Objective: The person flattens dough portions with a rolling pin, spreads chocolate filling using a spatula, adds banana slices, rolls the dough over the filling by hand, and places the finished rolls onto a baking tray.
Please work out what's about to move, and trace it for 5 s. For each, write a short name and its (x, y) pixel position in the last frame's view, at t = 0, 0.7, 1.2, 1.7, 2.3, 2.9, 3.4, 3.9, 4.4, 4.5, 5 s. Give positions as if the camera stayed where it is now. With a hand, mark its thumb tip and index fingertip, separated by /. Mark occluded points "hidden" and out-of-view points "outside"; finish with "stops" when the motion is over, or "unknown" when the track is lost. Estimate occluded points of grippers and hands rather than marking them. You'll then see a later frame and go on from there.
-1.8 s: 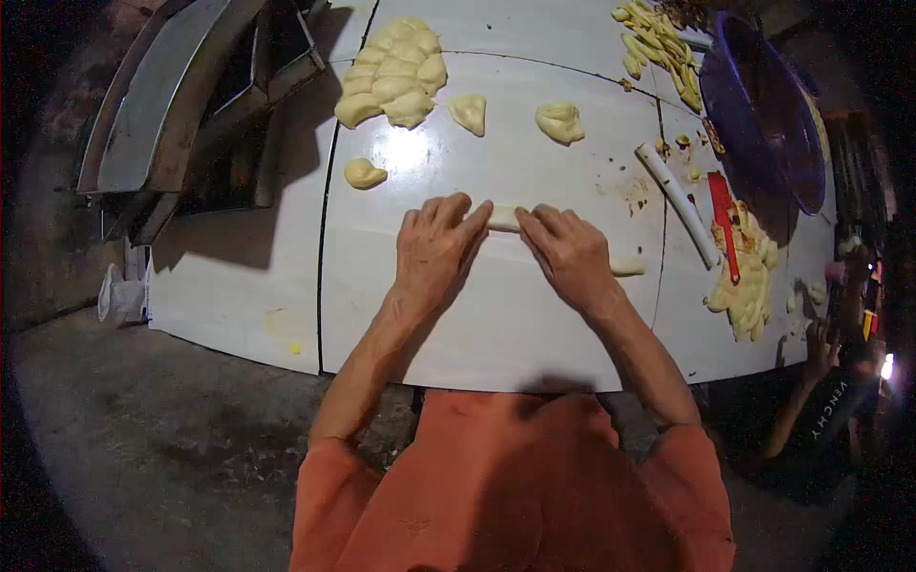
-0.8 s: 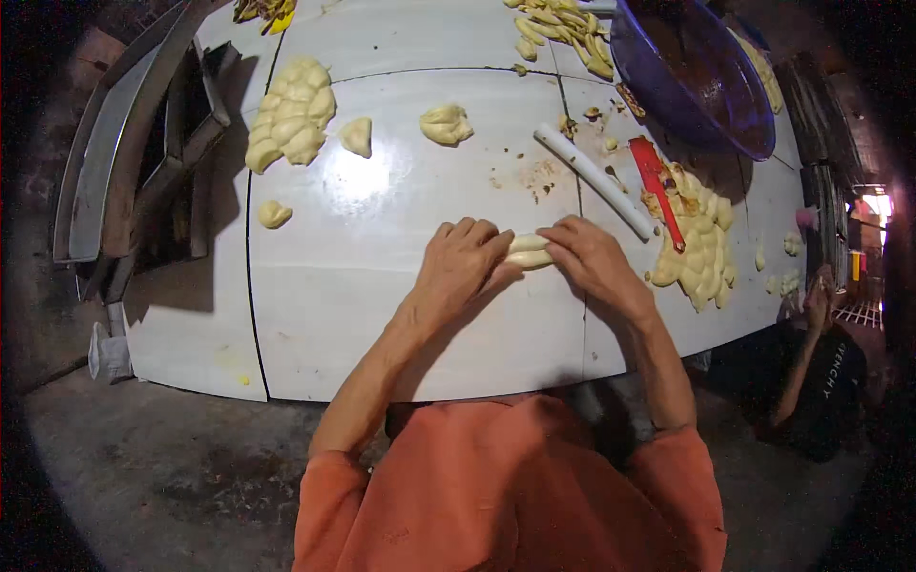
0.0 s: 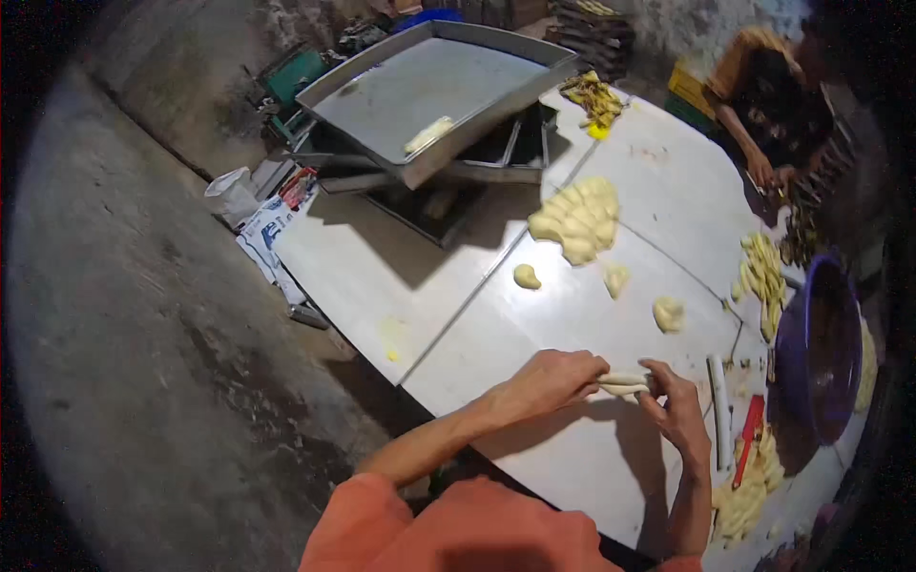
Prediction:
filled dough roll: (623, 379) (411, 127) (419, 137) (413, 132) (405, 124) stops
filled dough roll: (621, 389) (419, 133) (428, 144) (421, 138) (410, 130) stops
triangular dough piece: (615, 279) (615, 279) (615, 279) (615, 279) (615, 279) (615, 279) (615, 279) (617, 301) (636, 274) stops
left hand: (596, 390)/(602, 370) (404, 141)/(394, 138) (396, 152)/(398, 142) (395, 135)/(372, 116) (337, 245)/(334, 210) (425, 329)/(436, 295) (517, 308)/(523, 284) (545, 306)/(552, 285) (538, 293)/(542, 274) (546, 275)/(551, 257) (565, 250)/(577, 229)
right hand: (641, 396)/(644, 370) (457, 125)/(441, 115) (455, 129)/(443, 128) (419, 320)/(412, 290) (537, 432)/(557, 415) (597, 450)/(646, 447) (608, 301)/(625, 296) (624, 294)/(629, 288) (592, 262)/(616, 257) (573, 257)/(598, 245) (582, 253)/(606, 253)

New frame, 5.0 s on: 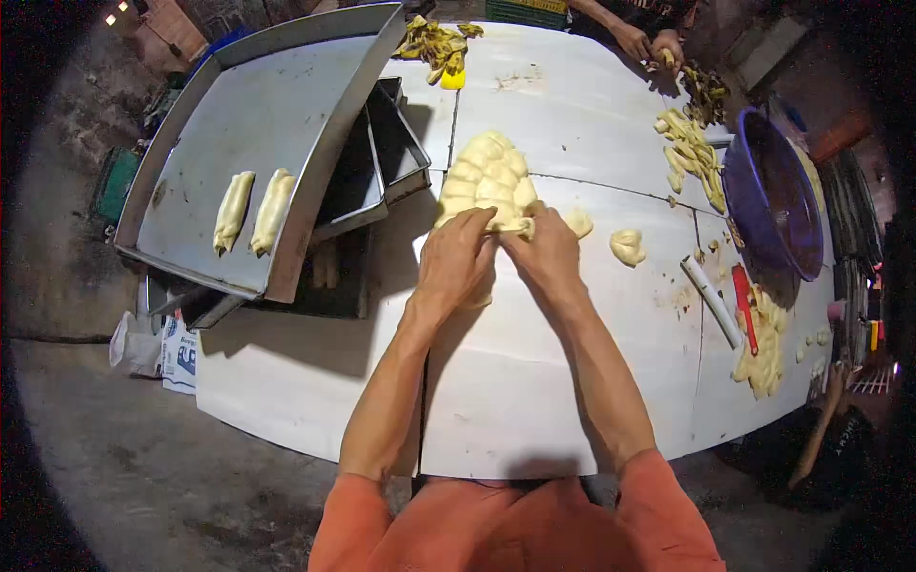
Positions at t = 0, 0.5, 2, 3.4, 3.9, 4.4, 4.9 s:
dough portion: (508, 223) (522, 226) (550, 381) (562, 385) stops
white rolling pin: (711, 300) (711, 300) (711, 300) (559, 361) (569, 361) (566, 417) (565, 371)
left hand: (490, 238)/(491, 207) (502, 230)/(506, 203) (552, 430)/(550, 384) (526, 339)/(511, 304) (549, 336)/(542, 281) (547, 422)/(530, 384) (541, 364)/(520, 328)
right hand: (506, 227)/(531, 212) (527, 225)/(521, 219) (550, 422)/(566, 365) (581, 337)/(589, 300) (590, 373)/(591, 343) (583, 423)/(586, 391) (586, 352)/(591, 317)

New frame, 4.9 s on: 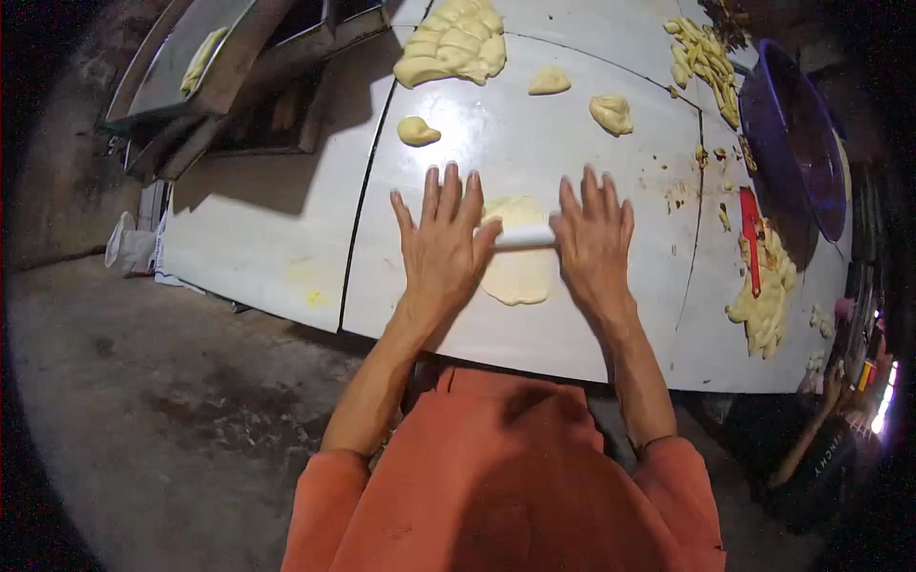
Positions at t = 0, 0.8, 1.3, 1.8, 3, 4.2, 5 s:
dough portion: (611, 114) (611, 114) (615, 110) (560, 152) (581, 205) (610, 274) (607, 258)
small dough scrap: hidden hidden hidden hidden (546, 200) (525, 120) (525, 120)
white rolling pin: (521, 237) (643, 193) (641, 204) stops
left hand: (493, 224)/(473, 179) (473, 157)/(469, 129) (544, 149)/(536, 122) (557, 142)/(560, 141) (562, 190)/(562, 210) (528, 147)/(500, 73) (602, 324)/(610, 264)
right hand: (550, 221)/(561, 186) (660, 209)/(668, 196) (607, 100)/(618, 100) (582, 160)/(601, 123) (579, 197)/(571, 188) (602, 279)/(607, 258) (597, 321)/(617, 262)

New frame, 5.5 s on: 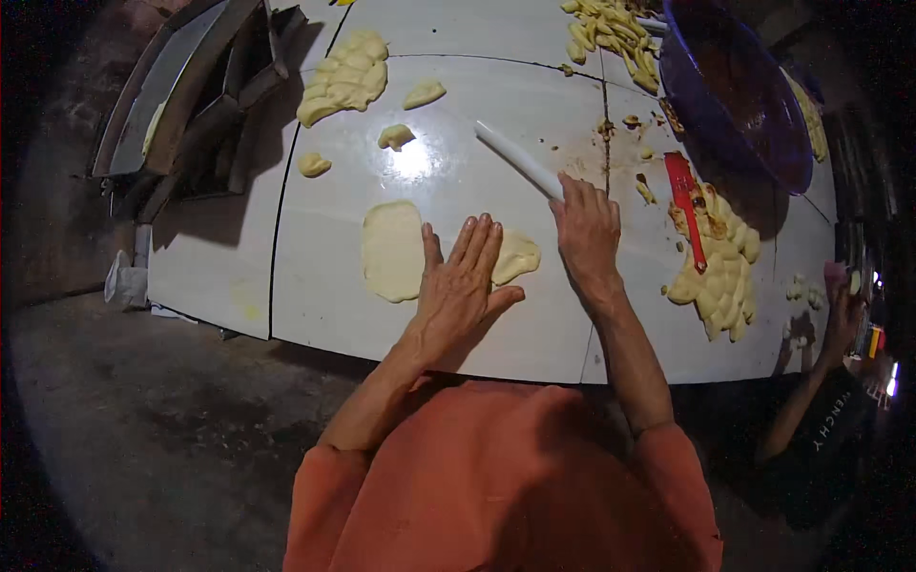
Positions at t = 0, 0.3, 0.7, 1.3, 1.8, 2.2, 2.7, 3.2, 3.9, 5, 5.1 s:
white rolling pin: (544, 177) (518, 242) (516, 206) (511, 245) (523, 296) (511, 235) (507, 190) (581, 174) stops
red spatula: (686, 203) (686, 203) (686, 203) (686, 203) (686, 203) (686, 203) (686, 203) (686, 203) (686, 203) (751, 119) (739, 117)
left hand: (520, 291)/(496, 222) (502, 285)/(465, 223) (482, 165)/(461, 128) (503, 227)/(489, 170) (508, 316)/(486, 265) (491, 209)/(467, 171) (469, 142)/(453, 102) (508, 246)/(487, 192) (512, 338)/(492, 278) (515, 348)/(501, 299) (515, 348)/(501, 301)
right hand: (555, 207)/(565, 176) (559, 258)/(557, 224) (538, 160)/(551, 125) (530, 249)/(529, 204) (543, 307)/(537, 271) (528, 212)/(536, 171) (534, 212)/(529, 180) (502, 248)/(516, 191) (546, 311)/(554, 262) (770, 140)/(769, 134) (757, 124)/(753, 117)

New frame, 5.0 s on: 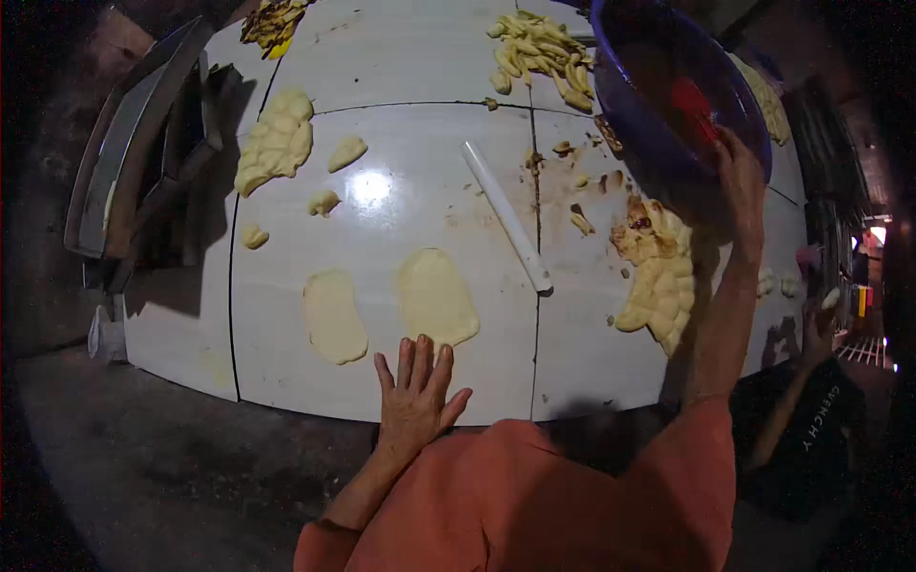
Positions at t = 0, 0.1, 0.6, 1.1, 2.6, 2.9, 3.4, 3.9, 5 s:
red spatula: (704, 120) (693, 119) (680, 126) (694, 129) (487, 302) (499, 313) (497, 301) (636, 179) (684, 136)
right hand: (728, 139)/(728, 132) (713, 124)/(709, 115) (686, 131)/(683, 128) (694, 127)/(688, 126) (513, 320)/(511, 302) (526, 324)/(523, 307) (521, 318)/(522, 300) (650, 198)/(644, 187) (687, 133)/(681, 133)

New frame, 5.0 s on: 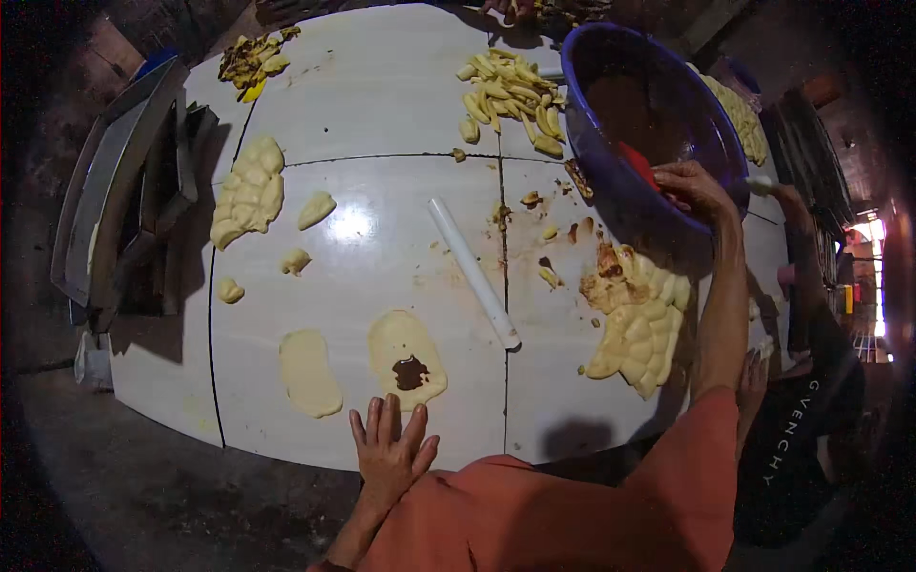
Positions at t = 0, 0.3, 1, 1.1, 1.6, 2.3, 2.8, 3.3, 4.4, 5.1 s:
red spatula: (650, 174) (644, 166) (288, 419) (280, 418) (290, 425) (300, 424) (313, 414) (691, 205) (535, 294) (535, 294)
left hand: (432, 437)/(420, 405) (433, 436)/(420, 404) (371, 439)/(348, 412) (370, 432)/(342, 400) (368, 421)/(330, 374) (364, 438)/(338, 396) (361, 437)/(348, 400) (345, 439)/(325, 404) (406, 430)/(402, 409) (432, 431)/(418, 401)
right hand: (653, 172)/(647, 170) (650, 160)/(643, 156) (367, 387)/(361, 367) (362, 389)/(361, 374) (373, 400)/(382, 389) (377, 403)/(380, 386) (388, 392)/(393, 376) (694, 223)/(701, 209) (455, 390)/(457, 369) (522, 148)/(532, 140)

